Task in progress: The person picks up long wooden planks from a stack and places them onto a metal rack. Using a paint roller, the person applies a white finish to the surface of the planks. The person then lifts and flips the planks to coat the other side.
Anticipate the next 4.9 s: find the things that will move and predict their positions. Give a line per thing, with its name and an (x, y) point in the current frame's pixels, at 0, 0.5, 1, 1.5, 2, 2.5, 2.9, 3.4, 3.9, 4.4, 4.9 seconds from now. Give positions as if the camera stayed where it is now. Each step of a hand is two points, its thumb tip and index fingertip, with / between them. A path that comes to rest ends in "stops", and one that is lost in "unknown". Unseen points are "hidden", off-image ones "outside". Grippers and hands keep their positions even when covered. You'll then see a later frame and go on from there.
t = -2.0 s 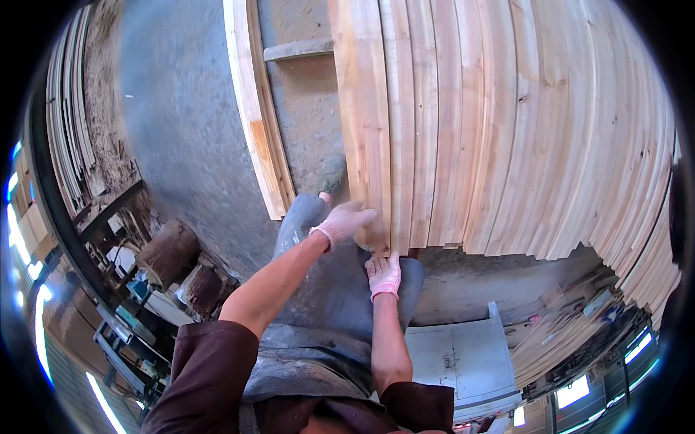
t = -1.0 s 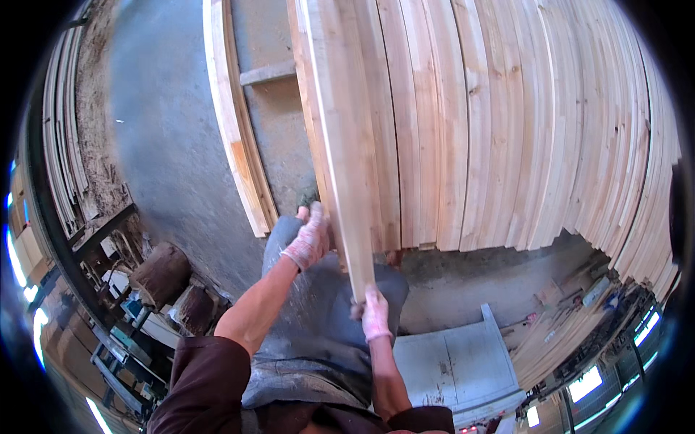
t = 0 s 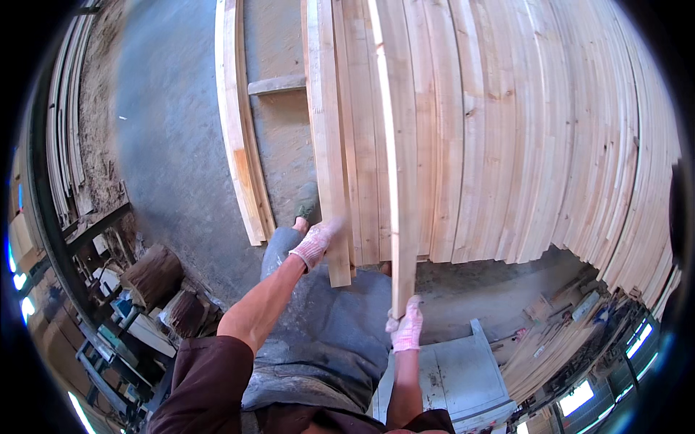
bundle of long pale wooden planks: (327, 136) (337, 159) (336, 132) (324, 63) (229, 33) (66, 243) (58, 225) (71, 164) hidden hidden hidden
left hand: (340, 217)/(341, 221) (332, 227)/(344, 229) (351, 235)/(353, 234) (345, 244)/(350, 236) (288, 261)/(328, 255) (168, 341)/(187, 323) (156, 385)/(163, 369) (123, 344)/(142, 340) (47, 155)/(60, 153) (42, 159)/(50, 160) unknown
right hand: (418, 296)/(399, 303) (388, 282)/(381, 286) (419, 253)/(408, 258) (446, 320)/(444, 310) (309, 366)/(359, 339) (202, 384)/(229, 358) (102, 270)/(127, 241) (81, 158)/(94, 153) (60, 157)/(66, 167) unknown

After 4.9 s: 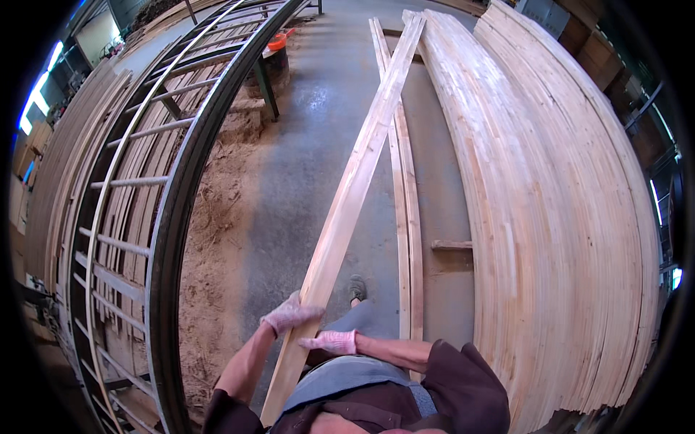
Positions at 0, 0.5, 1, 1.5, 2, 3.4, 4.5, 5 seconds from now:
bundle of long pale wooden planks: (343, 217) (330, 158) (342, 149) (365, 146) (355, 145) (183, 173) (133, 299) (136, 315)
left hand: (325, 314)/(320, 300) (294, 303)/(262, 284) (270, 339)/(243, 325) (286, 367)/(268, 359) (316, 382)/(305, 386) (179, 408)/(175, 411) (142, 384)/(135, 377) (143, 369)/(134, 364)
right hand: (302, 344)/(296, 345) (347, 165)/(335, 172) (367, 136)/(346, 146) (385, 153)/(362, 167) (374, 152)/(351, 169) (195, 152)/(184, 165) (154, 181)/(162, 194) (146, 235)/(131, 235)

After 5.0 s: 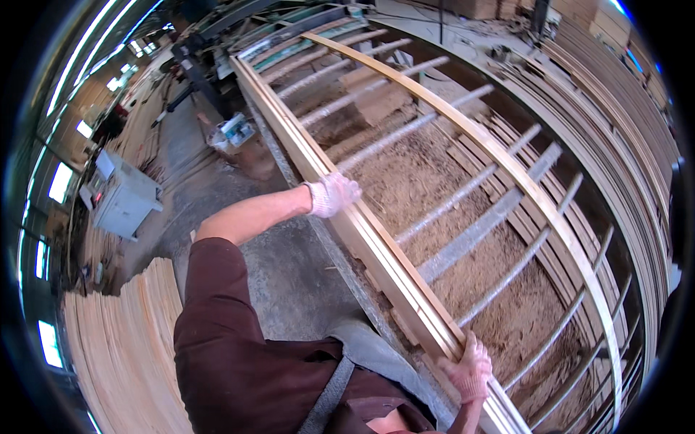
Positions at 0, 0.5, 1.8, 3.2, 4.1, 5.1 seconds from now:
bundle of long pale wooden planks: (386, 266) (385, 265) (388, 260) (506, 388) (488, 407) (463, 406)
left hand: (339, 204)/(355, 191) (358, 264)/(391, 236) (359, 203)/(352, 208) (365, 202)/(366, 196) (394, 312)/(416, 286) (365, 284)/(379, 267)
right hand: (439, 363)/(473, 334) (434, 372)/(470, 335) (461, 355)/(463, 344) (471, 340)/(477, 340) (444, 360)/(453, 361) (427, 377)/(445, 377)

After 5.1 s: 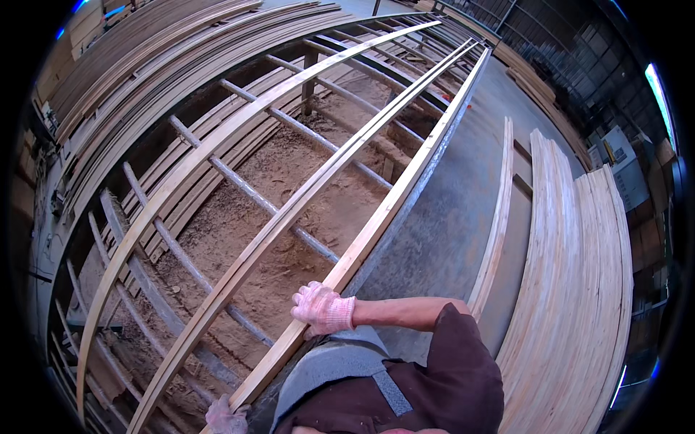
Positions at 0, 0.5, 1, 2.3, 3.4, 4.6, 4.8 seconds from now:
bundle of long pale wooden planks: (342, 271) (324, 301) (261, 387) (246, 380) (338, 274) (223, 409) (207, 415)
left hand: (246, 405)/(227, 396) (253, 409)/(237, 402) (265, 397)/(231, 386) (245, 358)/(230, 361) (229, 380)/(209, 373) (227, 364)/(222, 370) (218, 404)/(205, 400)
right hand: (310, 334)/(306, 313) (314, 332)/(309, 315) (277, 287)/(248, 264) (307, 294)/(305, 275) (284, 306)/(303, 285) (273, 354)/(239, 335) (259, 379)/(234, 360)

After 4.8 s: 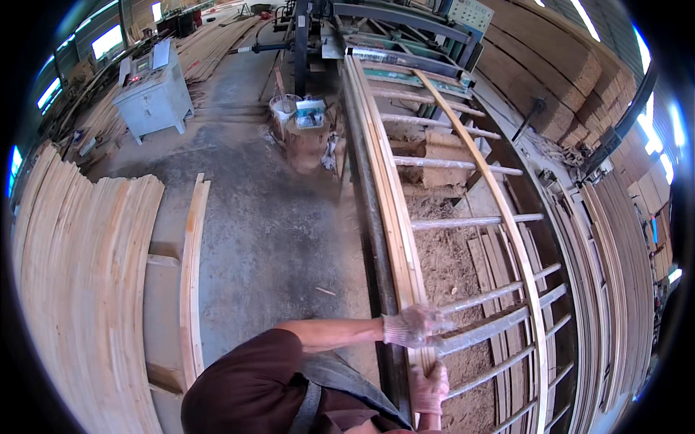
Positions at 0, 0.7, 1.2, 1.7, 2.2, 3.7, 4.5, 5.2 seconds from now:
bundle of long pale wooden planks: (408, 282) (399, 229) (386, 195) (360, 125) stops
thick bundle of long wooden planks: hidden hidden hidden hidden hidden (107, 185) (128, 207) (145, 217)
left hand: (440, 339)/(444, 323) (327, 242)/(325, 247) (282, 249)/(275, 259) (238, 241)/(236, 244) (247, 109)/(243, 108) (143, 152)/(149, 155) (153, 207)/(163, 202) (163, 211)/(167, 210)
right hand: (412, 369)/(435, 360) (400, 200)/(408, 199) (388, 195)/(384, 199) (368, 117)/(361, 125) (260, 91)/(239, 104) (158, 135)/(163, 137) (156, 179)/(162, 176) (155, 180)/(160, 181)

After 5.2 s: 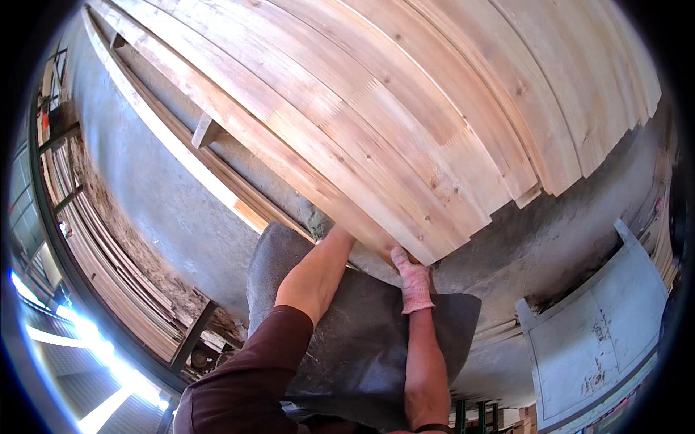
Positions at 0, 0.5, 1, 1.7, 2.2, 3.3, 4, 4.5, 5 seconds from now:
thick bundle of long wooden planks: (271, 152) (269, 160) (261, 140) (272, 182) (195, 270) hidden (73, 370) (96, 352) (91, 339)
left hand: (340, 176)/(357, 174) (330, 192)/(346, 190) (339, 180)/(354, 176) (338, 204)/(351, 200) (346, 259)/(359, 250) (281, 405)/(286, 391) outside (217, 414)/(231, 411) (157, 380)/(165, 378)
right hand: (400, 249)/(405, 242) (385, 254)/(400, 249) (399, 245)/(412, 250) (390, 267)/(407, 258) (378, 370)/(419, 320) outside (85, 318)/(108, 332) (136, 352)/(149, 354) (126, 353)/(139, 353)

